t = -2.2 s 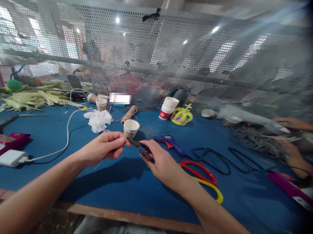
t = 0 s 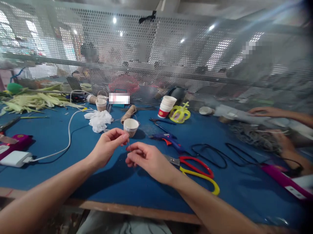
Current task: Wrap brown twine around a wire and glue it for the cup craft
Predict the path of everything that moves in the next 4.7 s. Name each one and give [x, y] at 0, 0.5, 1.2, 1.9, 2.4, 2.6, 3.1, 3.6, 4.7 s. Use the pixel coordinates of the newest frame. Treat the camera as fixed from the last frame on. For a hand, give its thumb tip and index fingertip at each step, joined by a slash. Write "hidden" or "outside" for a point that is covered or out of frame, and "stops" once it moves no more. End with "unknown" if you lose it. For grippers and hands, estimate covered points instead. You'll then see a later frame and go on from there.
thin metal wire: [128, 143] [132, 150] [131, 149] [129, 148] [128, 147] [128, 144] [132, 145] stops
left hand: [128, 136]/[126, 138] [131, 140]/[127, 142] [131, 140]/[128, 142] [129, 139]/[125, 139] [127, 135]/[123, 135] [125, 133]/[120, 132] [129, 139]/[127, 135] [130, 140]/[126, 139] [128, 137]/[124, 138]
right hand: [128, 152]/[127, 151] [130, 152]/[128, 161] [131, 151]/[130, 160] [129, 152]/[128, 155] [130, 153]/[127, 156] [131, 152]/[128, 156] [133, 152]/[130, 155] [133, 149]/[129, 154] [134, 149]/[132, 154]

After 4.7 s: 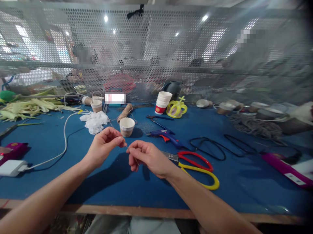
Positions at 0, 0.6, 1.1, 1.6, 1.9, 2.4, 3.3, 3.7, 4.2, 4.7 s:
thin metal wire: [127, 147] [125, 147] [126, 148] [127, 149] [130, 152] [131, 162] [124, 147] [122, 146] stops
left hand: [123, 137]/[119, 138] [125, 140]/[121, 140] [125, 140]/[122, 143] [128, 142]/[123, 143] [128, 145]/[123, 144] [125, 138]/[123, 141] [121, 133]/[118, 135] [119, 131]/[116, 133] [123, 135]/[119, 137] [124, 136]/[119, 139]
right hand: [129, 148]/[128, 153] [127, 154]/[127, 157] [125, 154]/[126, 156] [125, 152]/[127, 156] [126, 151]/[129, 157] [126, 152]/[124, 155] [124, 154]/[125, 158] [125, 158]/[124, 159] stops

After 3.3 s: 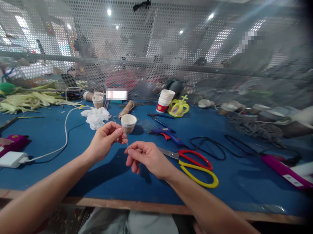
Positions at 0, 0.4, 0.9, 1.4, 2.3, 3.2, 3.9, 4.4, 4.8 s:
left hand: [124, 128]/[120, 131] [122, 126]/[119, 129] [125, 131]/[121, 133] [126, 132]/[121, 134] [122, 128]/[117, 131] [120, 124]/[114, 127] [122, 128]/[116, 130] [125, 129]/[124, 133] [125, 129]/[122, 133]
right hand: [127, 150]/[127, 153] [128, 153]/[126, 154] [125, 152]/[125, 153] [125, 152]/[126, 154] [126, 149]/[126, 153] [126, 154]/[124, 158] [124, 156]/[123, 158] [126, 150]/[126, 152] [126, 149]/[126, 154]

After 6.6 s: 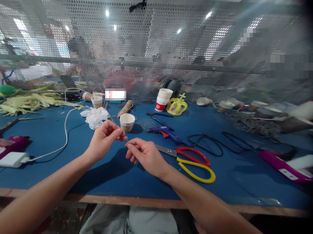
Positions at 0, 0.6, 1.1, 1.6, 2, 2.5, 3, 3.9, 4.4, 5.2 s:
thin metal wire: [125, 138] [126, 138] [132, 135] [118, 146] [112, 144] [115, 117] [115, 117] [127, 135] [119, 132] [121, 129]
twine-wrapped paper cup: [127, 122] [127, 122] [127, 122] [127, 122] [127, 122] [126, 122] [135, 119] [149, 114] stops
brown twine strand: hidden hidden hidden hidden hidden [132, 110] [132, 110] [124, 128] [121, 145] [121, 145]
left hand: [123, 130]/[117, 132] [121, 127]/[116, 131] [128, 140]/[126, 142] [127, 145]/[127, 147] [125, 142]/[125, 146] [114, 117]/[112, 117] [116, 116]/[113, 119] [130, 133]/[130, 134] [127, 132]/[130, 135] [128, 133]/[131, 139]
right hand: [128, 145]/[126, 150] [130, 144]/[130, 153] [141, 134]/[142, 142] [157, 120]/[157, 118] [145, 114]/[144, 112] [124, 126]/[121, 114] unknown

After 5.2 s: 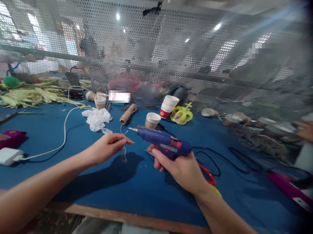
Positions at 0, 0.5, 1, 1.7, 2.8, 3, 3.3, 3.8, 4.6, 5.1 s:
blue hot glue gun: [164, 141] [162, 146] [160, 149] [161, 150] [161, 150] [165, 149] [163, 148] [165, 145] [165, 141] [165, 139]
right hand: [153, 148]/[151, 152] [152, 154]/[154, 154] [151, 155]/[153, 156] [152, 155]/[152, 154] [153, 155]/[154, 156] [155, 155]/[157, 156] [154, 154]/[157, 156] [155, 150]/[159, 162] [156, 148]/[155, 158] [155, 147]/[154, 155]

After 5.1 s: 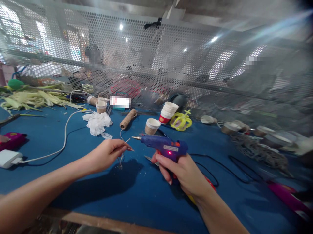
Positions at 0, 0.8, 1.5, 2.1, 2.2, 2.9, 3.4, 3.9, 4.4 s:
thin metal wire: [126, 142] [110, 125] [131, 134] [153, 139] [152, 140] [142, 148] [138, 153] [133, 146] [135, 149]
blue hot glue gun: [164, 146] [172, 134] hidden hidden hidden [175, 150] stops
brown twine strand: [121, 160] [121, 160] [126, 149] [129, 140] [133, 143] [138, 154] [137, 155] [138, 157] [138, 150]
left hand: [127, 147]/[131, 153] [117, 127]/[121, 125] [142, 141]/[138, 136] [135, 143]/[137, 149] [135, 145]/[139, 151] [139, 149]/[134, 156] [138, 150]/[135, 150] [141, 155]/[135, 158] [140, 149]/[131, 157]
right hand: [155, 154]/[153, 162] [166, 140]/[169, 143] [145, 147]/[140, 143] [151, 141]/[151, 145] [150, 143]/[152, 146] [142, 150]/[142, 151] [143, 153]/[142, 156] [143, 154]/[141, 158] [143, 150]/[142, 154]

